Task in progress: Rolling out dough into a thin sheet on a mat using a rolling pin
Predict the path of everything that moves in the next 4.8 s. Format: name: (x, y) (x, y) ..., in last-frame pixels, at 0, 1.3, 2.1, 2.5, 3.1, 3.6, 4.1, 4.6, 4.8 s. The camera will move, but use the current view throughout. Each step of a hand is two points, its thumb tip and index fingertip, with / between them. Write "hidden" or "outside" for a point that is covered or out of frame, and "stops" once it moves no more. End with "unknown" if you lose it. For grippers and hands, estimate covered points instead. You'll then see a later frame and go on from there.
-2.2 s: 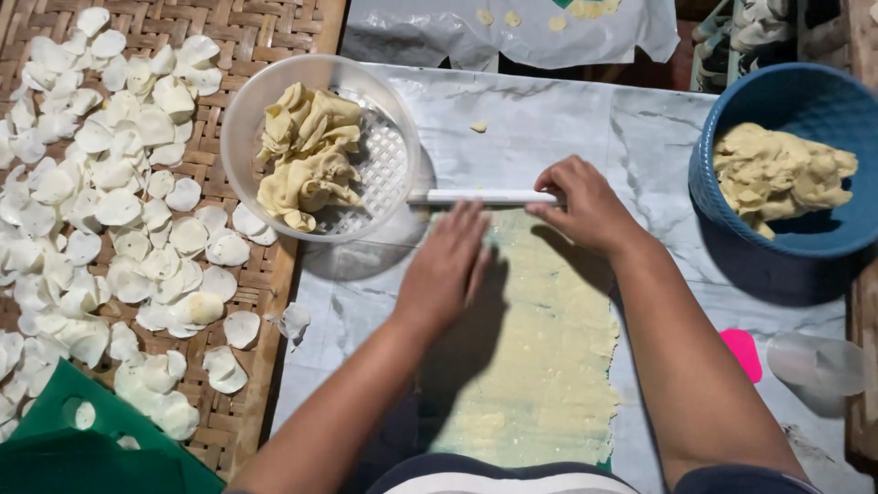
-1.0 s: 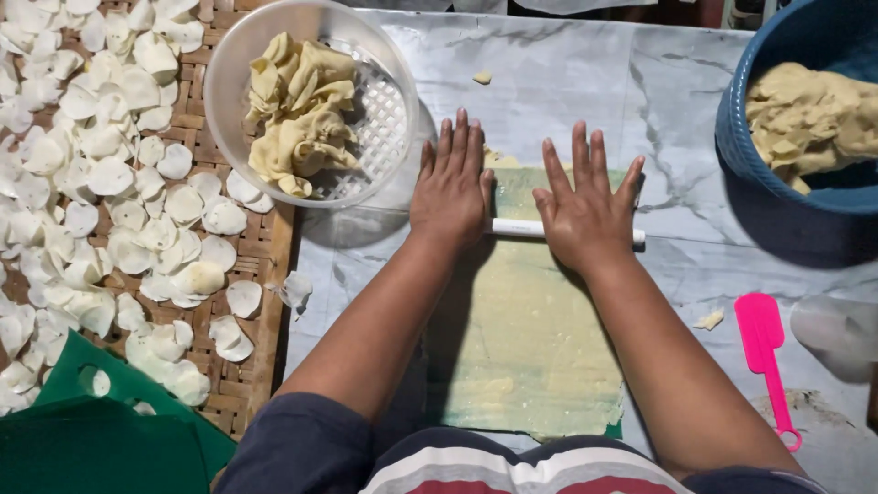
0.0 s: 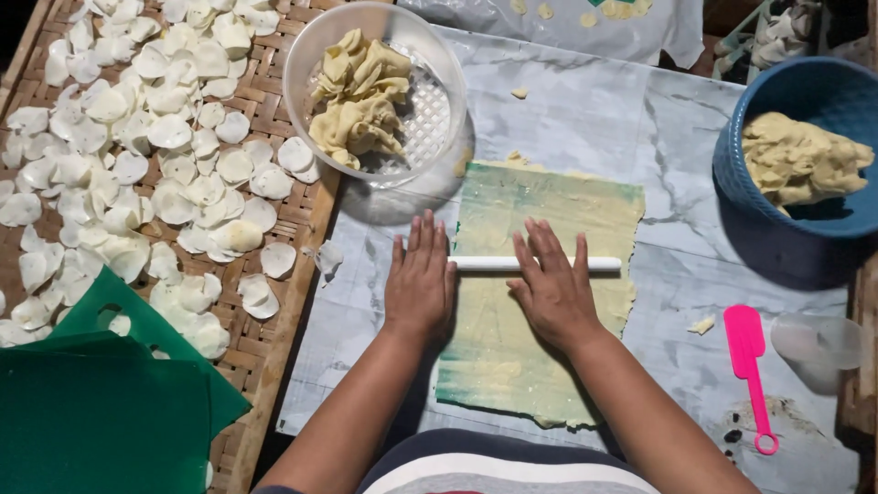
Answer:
white rolling pin: (520, 263) (542, 264) (535, 229) (535, 220) (533, 273) (527, 249) (591, 325) (617, 356) (628, 383)
left hand: (455, 262)/(442, 223) (489, 283)/(473, 245) (457, 222)/(432, 186) (469, 252)/(470, 227) (494, 275)/(468, 237) (526, 363)/(538, 322) (556, 301)/(559, 267) (551, 318)/(549, 282) (553, 366)/(568, 326)
right hand: (508, 278)/(515, 237) (513, 277)/(525, 230) (498, 204)/(508, 163) (536, 239)/(533, 217) (504, 266)/(512, 216) (541, 254)/(543, 236) (618, 335)/(632, 301) (613, 341)/(645, 301) (623, 389)/(649, 347)

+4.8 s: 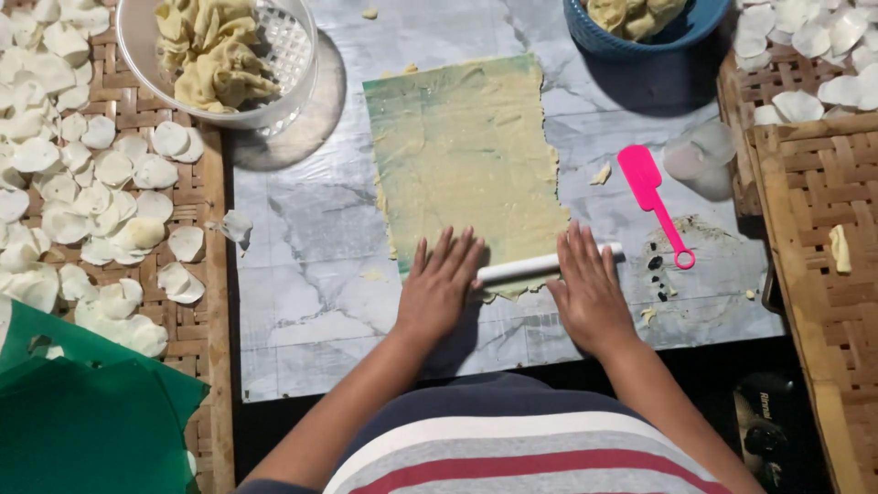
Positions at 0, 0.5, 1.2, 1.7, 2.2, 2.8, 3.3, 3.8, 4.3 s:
white rolling pin: (528, 268) (520, 248) (531, 194) (552, 152) (572, 134) (577, 123) (630, 136) stops
clear plastic cup: (700, 152) (700, 152) (700, 152) (700, 152) (700, 152) (700, 152) (714, 172) (681, 137) (539, 239)
left hand: (480, 282)/(482, 240) (490, 252)/(499, 239) (509, 192)/(510, 160) (541, 130)/(527, 89) (541, 145)/(534, 103) (530, 192)/(512, 140) (485, 227)/(473, 177) (494, 242)/(477, 182) (495, 237)/(477, 183)
right hand: (548, 282)/(560, 236) (581, 270)/(571, 246) (552, 234)/(565, 213) (564, 169)/(601, 139) (544, 190)/(587, 149) (563, 179)/(577, 146) (653, 191)/(673, 159) (665, 156)/(711, 94) (540, 268)/(530, 208)

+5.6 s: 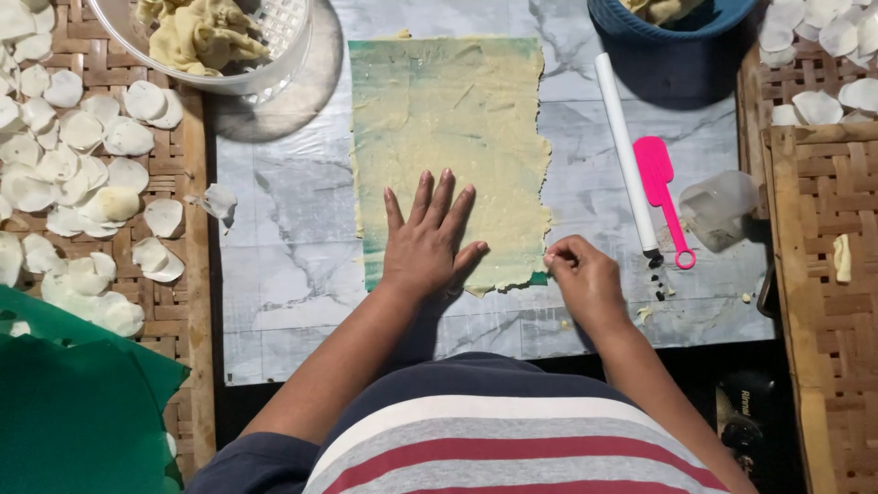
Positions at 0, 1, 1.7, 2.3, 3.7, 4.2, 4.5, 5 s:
white rolling pin: (626, 152) (626, 152) (626, 152) (570, 243) (562, 309) (558, 335) (569, 309) (606, 428)
left hand: (488, 243)/(471, 188) (542, 208)/(546, 163) (529, 267)/(557, 240) (499, 210)/(501, 161) (492, 256)/(484, 209) (507, 256)/(502, 218) (512, 219)/(505, 173) (477, 307)/(493, 298)
right hand: (547, 260)/(547, 256) (558, 158)/(558, 154) (571, 266)/(558, 252) (601, 268)/(592, 244) (542, 297)/(567, 251) (563, 297)/(565, 265) (549, 241)/(583, 200) (566, 337)/(560, 298)

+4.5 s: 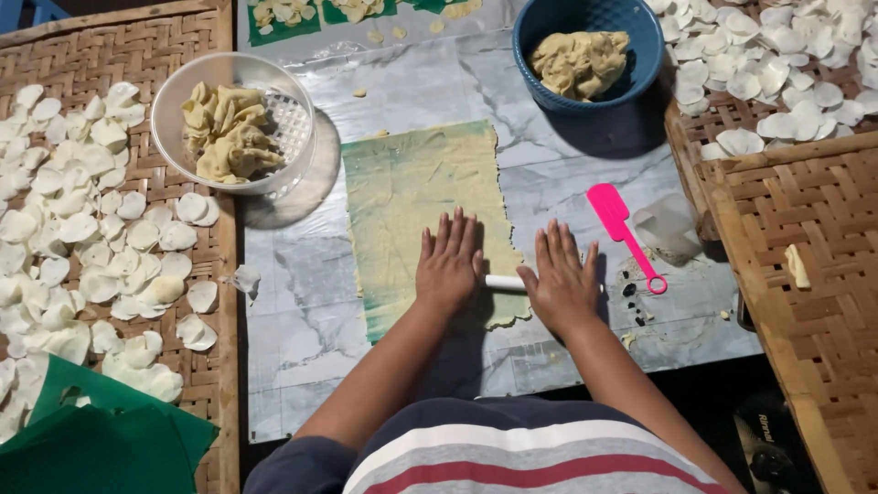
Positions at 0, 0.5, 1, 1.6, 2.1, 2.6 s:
white rolling pin: (508, 283) (515, 332) (515, 320) (318, 292) (243, 304) (243, 304)
clear plastic cup: (664, 221) (664, 221) (660, 201) (573, 247) (571, 248) (533, 233)
left hand: (482, 252)/(473, 218) (459, 327)/(471, 317) (457, 317)/(460, 306) (315, 315)/(296, 291) (446, 318)/(444, 276) (437, 277)/(434, 235)
right hand: (516, 268)/(540, 233) (539, 345)/(530, 313) (659, 207)/(679, 178) (539, 282)/(541, 250) (555, 270)/(563, 234) (513, 258)/(515, 211)

